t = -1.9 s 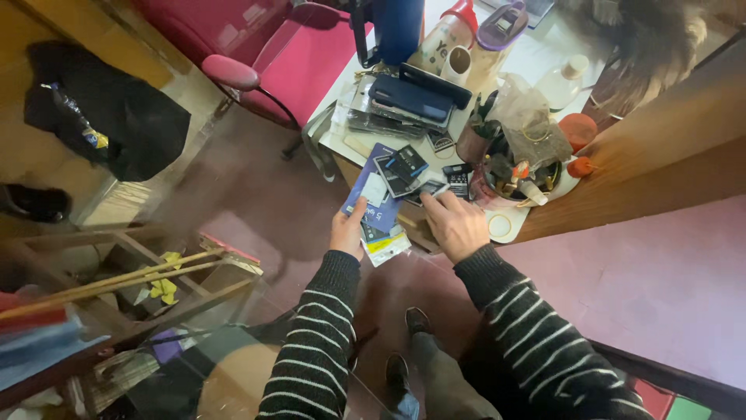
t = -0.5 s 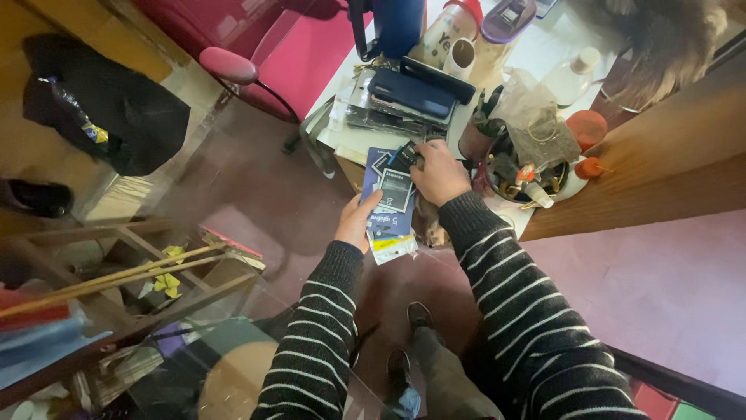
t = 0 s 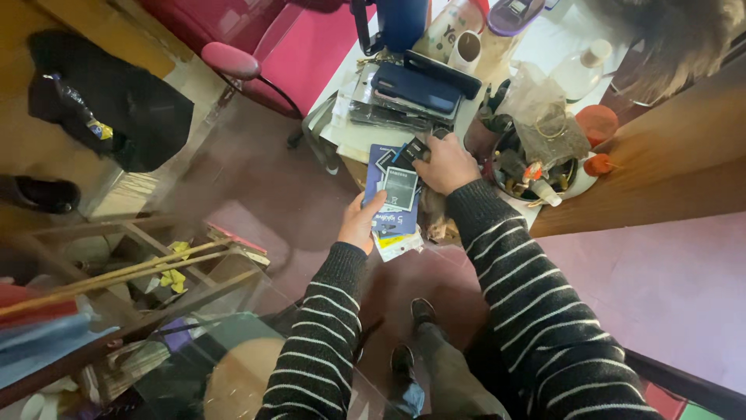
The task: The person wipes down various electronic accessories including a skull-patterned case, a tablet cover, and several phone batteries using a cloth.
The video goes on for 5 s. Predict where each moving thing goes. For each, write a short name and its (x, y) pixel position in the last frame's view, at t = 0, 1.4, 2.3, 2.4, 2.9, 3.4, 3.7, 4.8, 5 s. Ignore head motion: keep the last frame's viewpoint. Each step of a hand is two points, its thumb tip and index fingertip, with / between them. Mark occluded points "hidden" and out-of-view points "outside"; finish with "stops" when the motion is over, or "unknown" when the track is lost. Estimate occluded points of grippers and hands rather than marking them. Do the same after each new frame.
stack of blue battery packaging and batteries: (393, 198) (380, 254) (395, 281) (392, 281) (376, 274) (364, 280) (362, 280) (341, 274) (337, 272)
brown cleaning cloth: (435, 218) (424, 288) (433, 300) (433, 317) (437, 274) (430, 230) (428, 226) (421, 212) (403, 232)
small silver-edged phone battery: (442, 137) (442, 137) (442, 137) (442, 137) (442, 137) (442, 137) (442, 137) (388, 194) (375, 208)
black phone battery with blue edge: (411, 153) (401, 209) (402, 281) (400, 281) (374, 293) (362, 302) (359, 302) (341, 293) (339, 285)
left hand: (389, 192)/(383, 188) (386, 255)/(377, 246) (397, 288)/(379, 262) (397, 289)/(377, 260) (378, 287)/(362, 265) (356, 296)/(354, 273) (353, 296)/(349, 273) (345, 287)/(327, 265) (340, 278)/(324, 260)
right hand: (415, 162)/(427, 142) (405, 246)/(420, 238) (405, 290)/(410, 251) (404, 294)/(405, 256) (414, 196)/(421, 182) (440, 145)/(438, 139) (417, 157)/(416, 157) (431, 146)/(434, 144) (395, 195)/(393, 184)

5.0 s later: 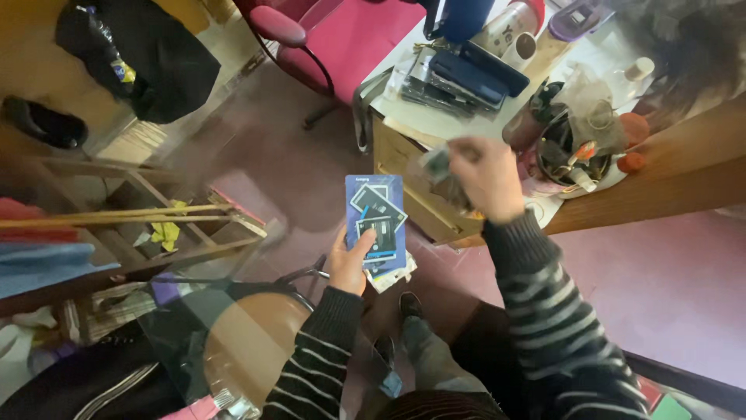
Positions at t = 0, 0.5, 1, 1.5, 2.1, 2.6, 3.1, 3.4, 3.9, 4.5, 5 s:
stack of blue battery packaging and batteries: (377, 225) (389, 230) (394, 231) (394, 237) (398, 248) (557, 374) outside outside outside outside outside
brown cleaning cloth: (452, 192) (457, 230) (462, 264) (474, 232) (492, 280) outside outside outside outside outside outside
small silver-edged phone battery: (436, 163) (396, 231) (393, 237) (394, 247) (397, 261) (565, 402) outside outside outside outside outside
black phone battery with blue edge: (377, 238) (389, 254) (392, 261) (391, 271) (392, 290) outside outside outside outside outside outside
black batteries with red and white labels: (524, 162) (524, 162) (524, 162) (502, 162) (518, 232) outside hidden hidden hidden hidden outside
left hand: (380, 231)/(365, 213) (386, 240)/(375, 224) (395, 241)/(375, 223) (390, 252)/(368, 231) (393, 269)/(386, 242) outside/(579, 375) outside outside outside outside outside
right hand: (453, 156)/(450, 148) (412, 227)/(407, 217) (467, 201)/(486, 175) (492, 188)/(490, 171) (518, 217)/(510, 208) outside outside outside unknown

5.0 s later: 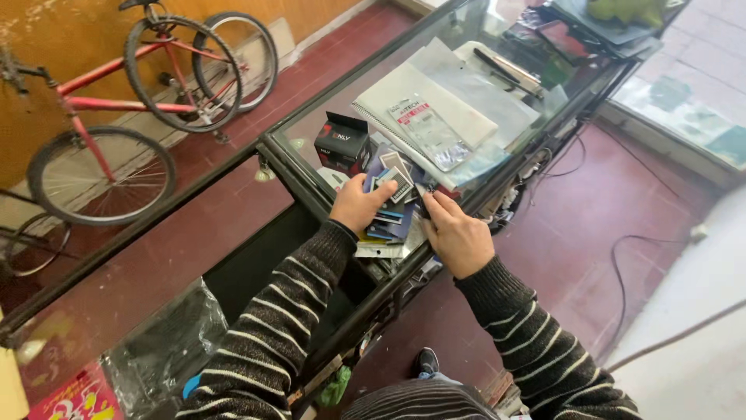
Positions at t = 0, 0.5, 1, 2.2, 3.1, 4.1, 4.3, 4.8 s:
brown cleaning cloth: (423, 302) (454, 267) (452, 274) (274, 378) (263, 406) (275, 400) (248, 373) (273, 404)
small silver-edged phone battery: (394, 183) (387, 186) hidden hidden (242, 372) (258, 359) (253, 342) (234, 372)
black batteries with red and white labels: (424, 198) (426, 201) (442, 200) stops
left hand: (403, 185)/(382, 191) (398, 198)/(374, 176) (398, 286)/(392, 267) (240, 349)/(281, 319) (211, 351)/(247, 343) (226, 325)/(266, 285) (213, 333)/(263, 284) (178, 367)/(240, 310)
right hand: (423, 224)/(424, 195) (415, 228)/(427, 184) (469, 223)/(470, 217) (289, 354)/(268, 328) (268, 352)/(261, 338) (242, 373)/(218, 358) (248, 388)/(221, 380) (263, 394)/(237, 388)

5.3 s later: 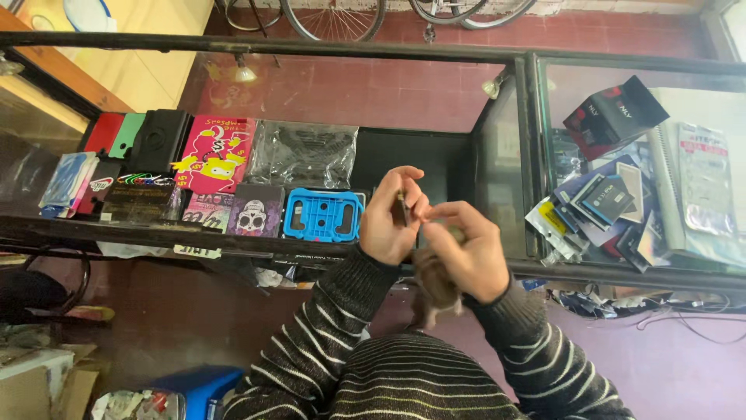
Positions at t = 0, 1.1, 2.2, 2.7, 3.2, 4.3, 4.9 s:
brown cleaning cloth: (435, 278) (428, 244) (440, 311) (436, 301) (433, 291) (547, 302) (614, 359)
small silver-edged phone battery: (401, 208) (369, 170) (370, 142) stops
left hand: (398, 175)/(421, 172) (356, 162)/(362, 159) (382, 162)/(370, 144) (385, 160)/(371, 140) (384, 161)/(367, 138) (556, 251)/(549, 247) (601, 211)/(623, 180)
right hand: (428, 224)/(426, 218) (449, 227)/(442, 232) (477, 322)/(467, 321) unknown

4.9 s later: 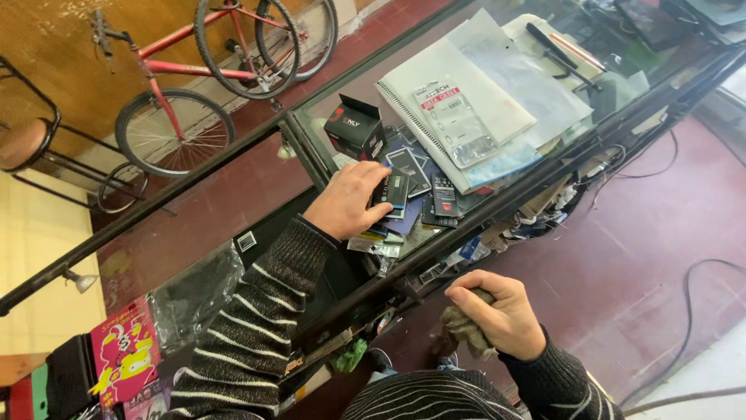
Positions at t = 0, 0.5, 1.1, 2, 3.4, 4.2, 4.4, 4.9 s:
brown cleaning cloth: (464, 327) (460, 313) (342, 265) (201, 344) (188, 375) outside (263, 389) (259, 377)
black phone battery with blue edge: (394, 190) (385, 186) (328, 278) (251, 318) (213, 348) (159, 363) (155, 367) (215, 333)
left hand: (390, 207)/(388, 172) (387, 205)/(384, 160) (322, 279)/(349, 248) (243, 335)/(270, 334) (196, 342)/(226, 303) (140, 346)/(169, 303) (134, 348)/(164, 302) (187, 359)/(203, 324)
right hand: (453, 290)/(449, 295) (449, 283)/(445, 288) (354, 307)/(348, 276) (204, 365)/(197, 355) (200, 388)/(174, 381) (229, 405)/(209, 400) (252, 357)/(243, 357) (240, 340)/(243, 343)

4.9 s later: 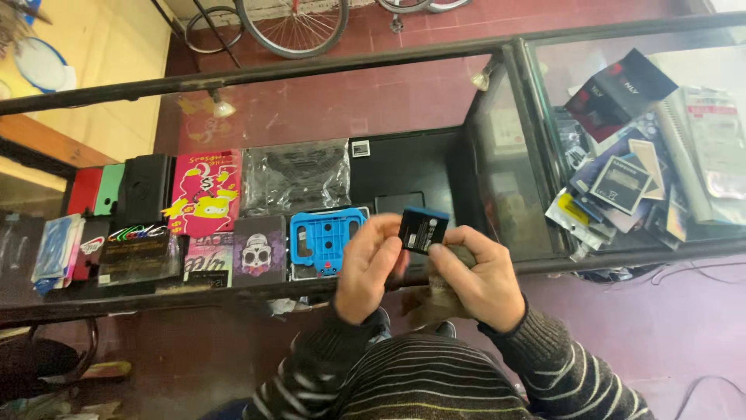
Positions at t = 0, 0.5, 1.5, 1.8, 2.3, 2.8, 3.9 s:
brown cleaning cloth: (441, 292) (457, 286) (451, 284) (444, 280) (430, 298) (430, 289) (483, 271)
black phone battery with blue edge: (422, 230) (385, 225) (410, 233) (408, 232) (395, 240) (392, 241) (386, 304)
left hand: (396, 241)/(407, 214) (368, 237)/(374, 226) (394, 251)/(387, 218) (383, 245)/(384, 226) (366, 243)/(381, 210) (362, 239)/(382, 214) (381, 288)/(380, 288)
right hand: (433, 248)/(431, 252) (442, 247)/(435, 241) (439, 233)/(434, 239) (435, 238)/(433, 239) (418, 263)/(412, 253) (418, 263)/(421, 239) (496, 223)/(489, 229)

